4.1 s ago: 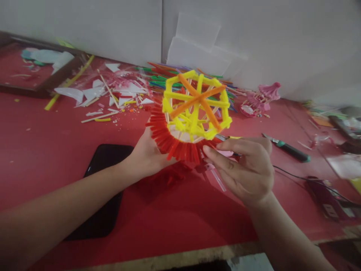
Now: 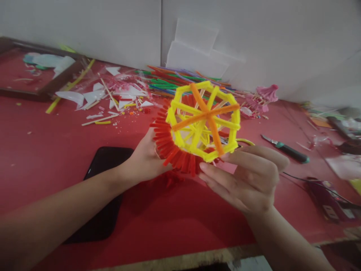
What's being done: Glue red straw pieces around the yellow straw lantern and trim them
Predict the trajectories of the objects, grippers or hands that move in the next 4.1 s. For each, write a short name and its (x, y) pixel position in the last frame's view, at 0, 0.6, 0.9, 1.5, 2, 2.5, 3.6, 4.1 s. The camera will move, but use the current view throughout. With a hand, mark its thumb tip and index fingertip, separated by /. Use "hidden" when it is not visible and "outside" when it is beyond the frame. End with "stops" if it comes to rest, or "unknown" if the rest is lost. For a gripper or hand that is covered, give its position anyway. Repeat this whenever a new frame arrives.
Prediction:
yellow straw lantern with red fringe: (198, 128) (198, 128) (199, 129) (199, 129) (190, 129) (188, 134) (162, 113) (159, 110)
pink hot glue gun: (221, 166) (221, 166) (221, 166) (221, 166) (221, 166) (221, 166) (205, 158) (249, 149)
left hand: (197, 163)/(205, 142) (195, 162)/(202, 139) (191, 161)/(197, 130) (189, 162)/(194, 132) (189, 160)/(192, 136) (187, 151)/(184, 147) (178, 139)/(178, 130) (182, 139)/(175, 120)
right hand: (207, 164)/(201, 168) (204, 169)/(204, 168) (205, 168)/(200, 170) (206, 175)/(202, 168) (232, 155)/(226, 146) (205, 149)/(203, 151) (224, 161)/(209, 147) (236, 154)/(233, 144)

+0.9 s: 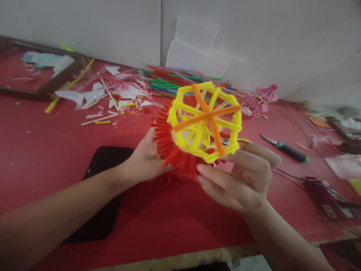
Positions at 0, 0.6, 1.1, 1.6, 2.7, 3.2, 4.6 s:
yellow straw lantern with red fringe: (199, 129) (199, 129) (189, 129) (187, 134) (161, 112) (158, 110) (169, 114)
pink hot glue gun: (219, 166) (219, 166) (219, 166) (219, 166) (205, 157) (249, 148) (233, 175)
left hand: (191, 161)/(196, 130) (188, 161)/(194, 132) (188, 160)/(192, 136) (187, 150)/(184, 146) (177, 138)/(178, 129) (181, 138)/(174, 120) (182, 127)/(173, 109)
right hand: (204, 167)/(199, 170) (205, 175)/(202, 167) (232, 155)/(225, 146) (205, 149)/(202, 151) (224, 161)/(208, 146) (235, 154)/(233, 143) (225, 164)/(225, 168)

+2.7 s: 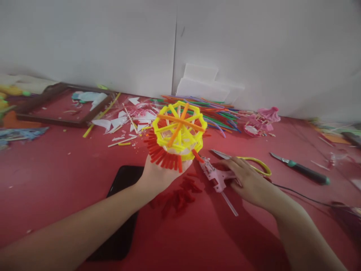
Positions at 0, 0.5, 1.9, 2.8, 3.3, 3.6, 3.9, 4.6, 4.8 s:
yellow straw lantern with red fringe: (176, 136) (174, 135) (183, 138) (184, 138) (185, 139) (186, 139) (187, 140) (184, 136) (168, 128)
pink hot glue gun: (215, 176) (257, 169) (244, 195) (244, 192) (245, 192) (241, 201) (240, 199) (237, 201) (238, 170)
left hand: (190, 158)/(190, 150) (194, 159)/(187, 142) (195, 150)/(186, 134) (173, 133)/(177, 125) unknown
right hand: (235, 180)/(218, 165) (245, 174)/(241, 164) (235, 184)/(235, 188) (238, 183)/(233, 182) (238, 182)/(236, 186) (239, 188)/(229, 181) (233, 186)/(228, 183) (236, 187)/(230, 186) (235, 175)/(229, 161)

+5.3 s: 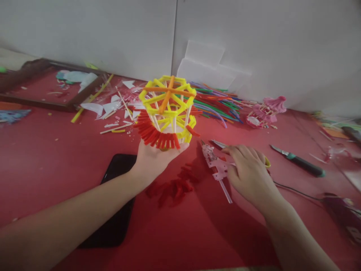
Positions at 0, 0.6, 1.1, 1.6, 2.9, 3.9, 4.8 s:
yellow straw lantern with red fringe: (167, 114) (171, 116) (174, 118) (194, 133) (198, 137) (174, 114) (178, 117)
short red straw piece: hidden hidden (195, 175) (204, 165) (203, 167) (194, 139) (196, 142)
left hand: (188, 143)/(183, 134) (194, 145)/(184, 135) (198, 146)/(187, 132) (196, 133)/(196, 126) (199, 131)/(197, 121) (190, 143)/(183, 131) (189, 146)/(183, 134)
right hand: (232, 163)/(221, 155) (199, 174)/(196, 177) (206, 175)/(198, 176) (213, 169)/(208, 170) (212, 168)/(204, 168) (194, 174)/(191, 179) (196, 178)/(185, 179)

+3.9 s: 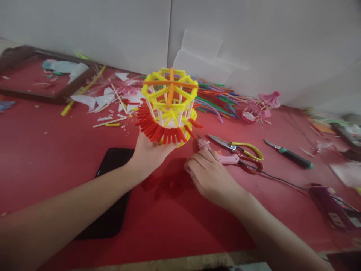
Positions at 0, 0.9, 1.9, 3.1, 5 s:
yellow straw lantern with red fringe: (169, 106) (173, 110) (189, 119) (186, 114) (196, 124)
short red straw piece: hidden hidden (214, 147) (205, 138) hidden
left hand: (186, 135)/(179, 124) (185, 138)/(178, 127) (183, 120)/(189, 114) (202, 143)/(190, 118) (186, 125)/(184, 120)
right hand: (190, 167)/(187, 172) (192, 170)/(180, 171) (218, 153)/(213, 149) (219, 150)/(212, 148) (215, 157)/(204, 151)

